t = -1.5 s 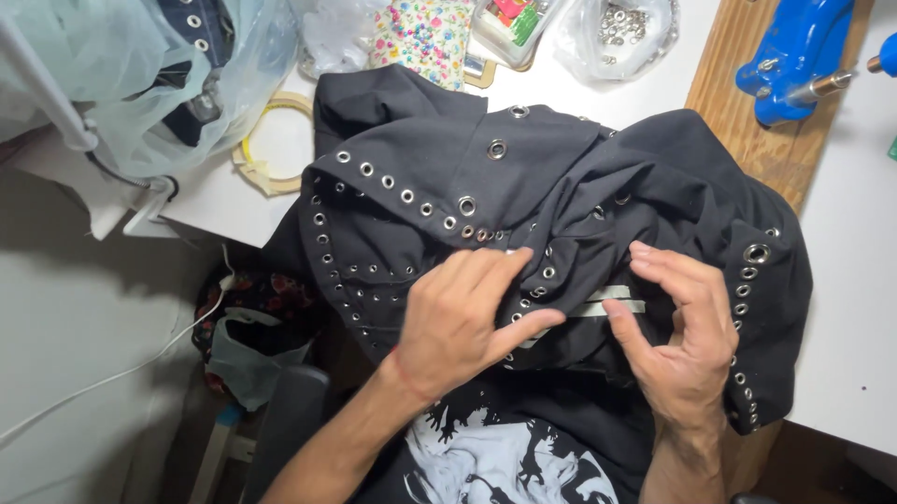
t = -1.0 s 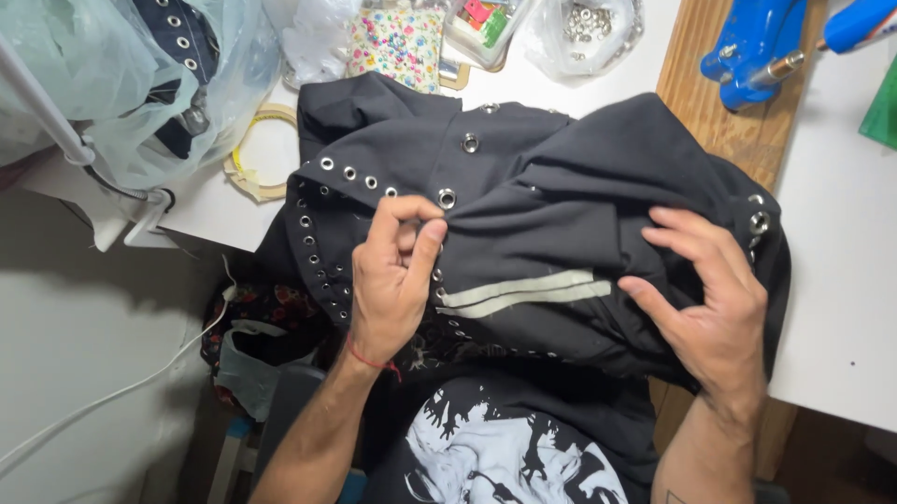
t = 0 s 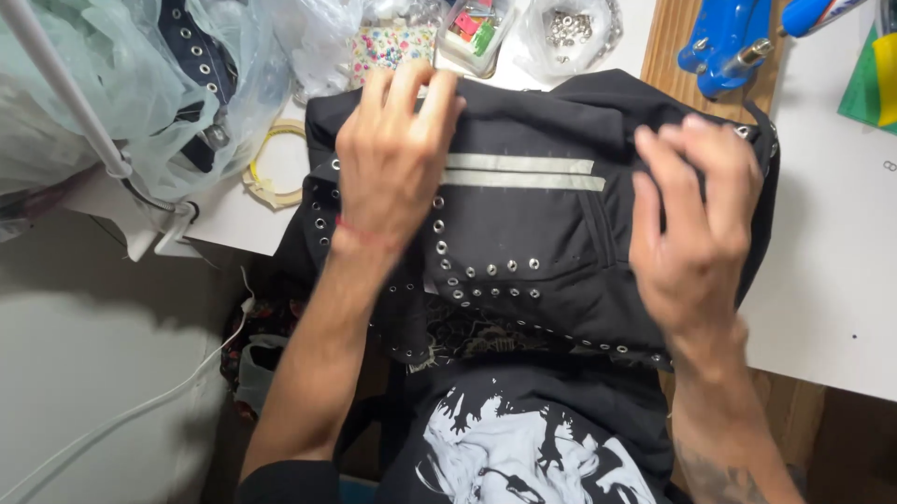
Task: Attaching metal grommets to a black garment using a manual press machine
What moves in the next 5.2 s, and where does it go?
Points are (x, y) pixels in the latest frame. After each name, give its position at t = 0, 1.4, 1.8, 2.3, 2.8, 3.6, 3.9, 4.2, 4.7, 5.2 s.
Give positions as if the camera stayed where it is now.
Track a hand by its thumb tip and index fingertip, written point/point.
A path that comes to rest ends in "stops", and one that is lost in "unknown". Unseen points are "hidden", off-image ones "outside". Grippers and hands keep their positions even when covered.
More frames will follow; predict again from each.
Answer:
black garment with grommets: (533, 217) (533, 199) (531, 195) (537, 207) stops
left hand: (463, 99)/(447, 84) (518, 281)/(524, 221) (436, 271)/(441, 248) (469, 286)/(456, 270) (476, 309)/(452, 248) (475, 331)/(447, 251) (475, 331)/(448, 252) (476, 332)/(449, 253) (478, 332)/(448, 251) (480, 346)/(449, 266)
right hand: (644, 170)/(636, 141) (530, 278)/(524, 249) (554, 265)/(544, 241) (532, 281)/(522, 244) (537, 297)/(528, 238) (541, 313)/(554, 218) (546, 308)/(533, 259) (545, 307)/(532, 261) (547, 305)/(552, 248) (574, 289)/(580, 283)

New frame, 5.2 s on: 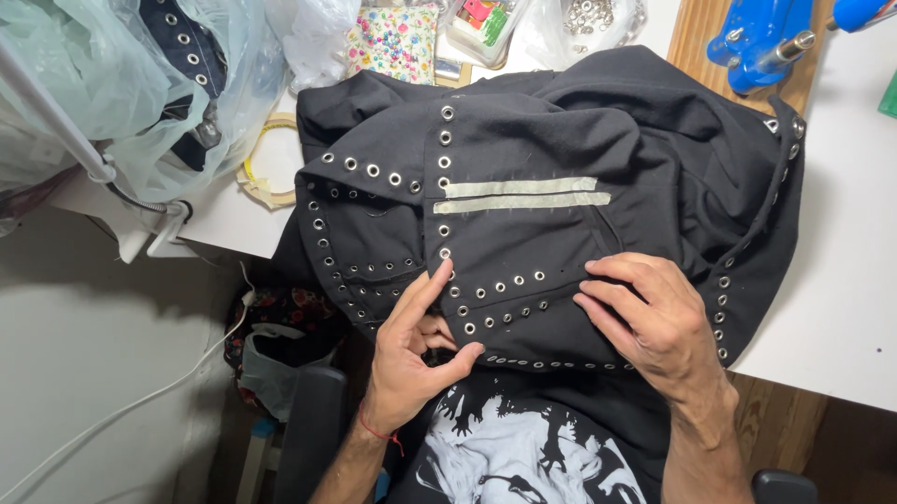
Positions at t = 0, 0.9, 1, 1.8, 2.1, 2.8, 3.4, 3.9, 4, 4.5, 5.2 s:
black garment with grommets: (544, 210) (537, 214) (536, 210) (561, 190) (564, 182) (574, 199) (575, 222) (562, 242) (557, 240) (537, 223) (544, 241)
left hand: (480, 350)/(450, 266) (574, 345)/(600, 296) (591, 323)/(617, 268) (708, 309)/(739, 247) (724, 312)/(731, 247) (689, 363)/(665, 311) (696, 210)/(669, 179) (665, 250)/(618, 227) (667, 238)/(627, 219) (665, 222)/(647, 214) (669, 221)/(680, 208)
right hand: (580, 293)/(587, 287) (650, 311)/(641, 287) (684, 297)/(672, 276) (772, 214)/(765, 182) (786, 208)/(785, 181) (716, 333)/(706, 265) (730, 246)/(741, 236) (715, 286)/(709, 260) (768, 250)/(725, 223) (573, 20)/(573, 25) (609, 21)/(608, 20)

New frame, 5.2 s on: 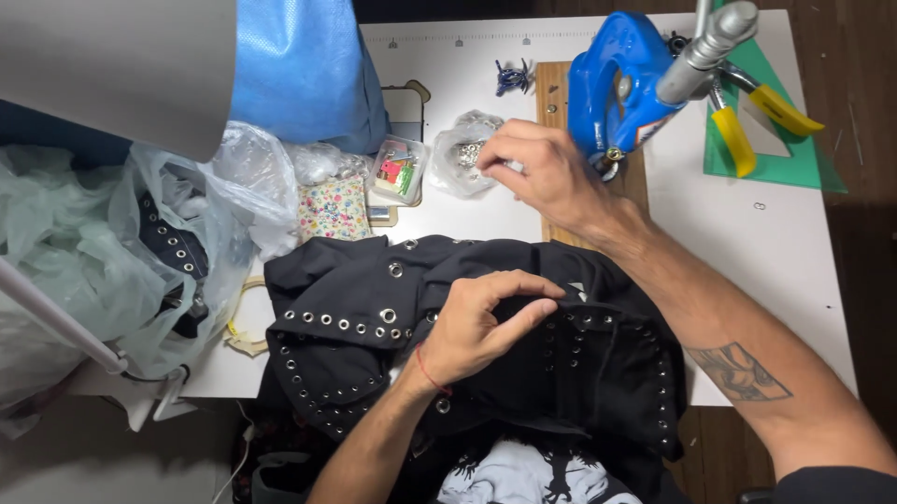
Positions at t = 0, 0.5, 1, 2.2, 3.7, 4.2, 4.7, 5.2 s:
black garment with grommets: (469, 343) (489, 356) (479, 356) (485, 368) (514, 434) (544, 374) (524, 323) (517, 281)
small metal grommet: (481, 171) hidden hidden (542, 474) hidden hidden hidden hidden
left hand: (554, 308)/(559, 296) outside outside/(448, 489) (458, 487)/(501, 459) outside (682, 336)/(672, 266) (619, 218)/(613, 205) (586, 120)/(578, 115)
right hand: (483, 168)/(481, 170) (610, 503)/(571, 497) outside (549, 493)/(548, 482) (637, 499)/(637, 444) (665, 346)/(642, 260) (642, 264)/(625, 222) (636, 166)/(635, 119)

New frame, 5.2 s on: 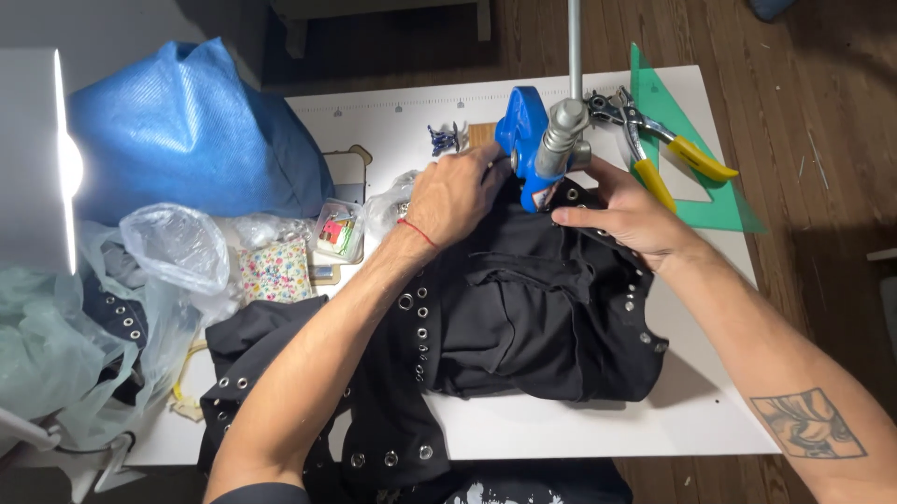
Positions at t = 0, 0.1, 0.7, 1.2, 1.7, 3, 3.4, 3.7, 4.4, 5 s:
small metal washer: (687, 248) (687, 248) (687, 248) (687, 248) (687, 248) (660, 291) hidden hidden hidden hidden
left hand: (504, 173)/(500, 167) (498, 153)/(496, 148) (515, 233)/(512, 224) (519, 235)/(518, 220) (486, 238)/(485, 221) (468, 324)/(463, 305) (476, 351)/(471, 334) (486, 355)/(480, 338) (511, 318)/(506, 297) (534, 257)/(523, 224)
right hand: (553, 214)/(551, 169) (542, 210)/(547, 164) (532, 206)/(539, 173) (559, 212)/(560, 186) (695, 243)/(691, 231) (665, 329)/(660, 294) (651, 439)/(660, 407) (658, 443)/(657, 434) (614, 279)/(613, 276) (539, 207)/(552, 198)

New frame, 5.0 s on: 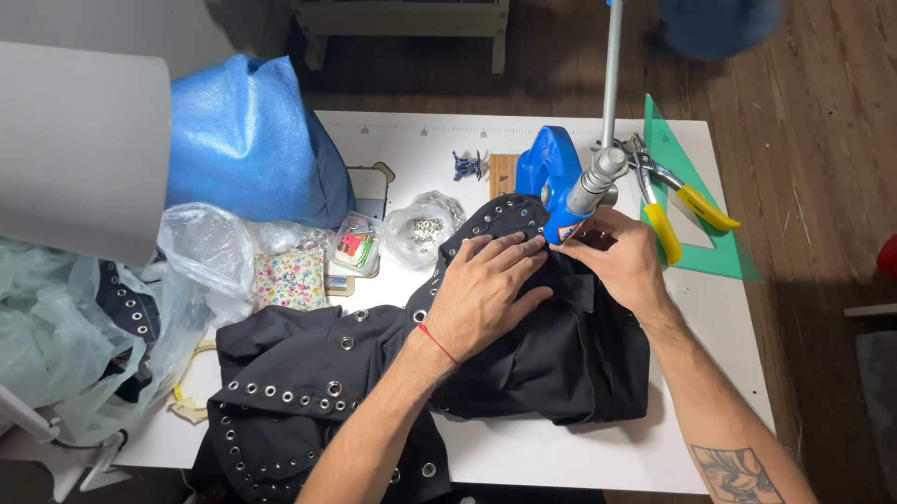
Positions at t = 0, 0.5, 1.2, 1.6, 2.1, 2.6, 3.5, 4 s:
right hand: (554, 243)/(567, 235) (553, 250)/(561, 238) (559, 253)/(567, 245) (555, 249)/(565, 241) (560, 253)/(569, 244) (560, 252)/(559, 234) (562, 245)/(560, 240) (567, 252)/(569, 254)

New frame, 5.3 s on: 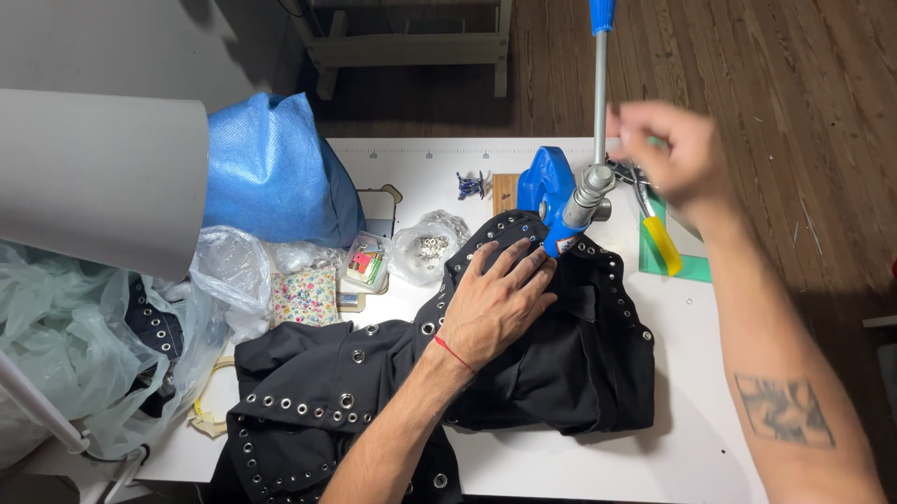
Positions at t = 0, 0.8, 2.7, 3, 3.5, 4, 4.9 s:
black garment with grommets: (462, 364) (466, 366) (463, 352) (464, 354) (461, 361) (460, 366) (414, 403)
press lever with blue grip: (601, 62) hidden (686, 286) (689, 192) (598, 73) stops
left hand: (556, 293)/(549, 263) (556, 294)/(552, 262) (556, 300)/(560, 267) (553, 298)/(557, 264) (548, 295)/(550, 266) (539, 277)/(517, 207) (534, 387)/(522, 387)

